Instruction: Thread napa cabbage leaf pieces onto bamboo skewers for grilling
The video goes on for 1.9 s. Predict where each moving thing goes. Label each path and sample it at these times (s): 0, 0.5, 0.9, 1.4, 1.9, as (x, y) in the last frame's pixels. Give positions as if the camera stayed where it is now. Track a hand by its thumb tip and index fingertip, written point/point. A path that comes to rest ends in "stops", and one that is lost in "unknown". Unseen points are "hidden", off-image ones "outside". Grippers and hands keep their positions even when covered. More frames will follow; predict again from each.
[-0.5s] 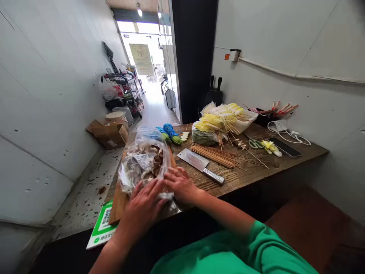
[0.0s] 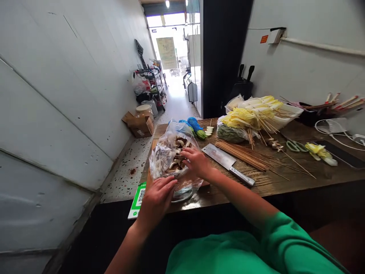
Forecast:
steel cleaver: (225, 161) (225, 161) (225, 161) (226, 152) (254, 145)
oyster mushroom with white stem: hidden (191, 152) (216, 168) (221, 174) (218, 176)
left hand: (174, 190)/(179, 181) (188, 169)/(182, 156) (221, 169)/(217, 161) (226, 172)/(223, 170) (224, 175)/(219, 175)
right hand: (184, 162)/(180, 159) (197, 153)/(194, 154) (219, 165)/(218, 170) (235, 167)/(232, 160) (271, 175)/(268, 162)

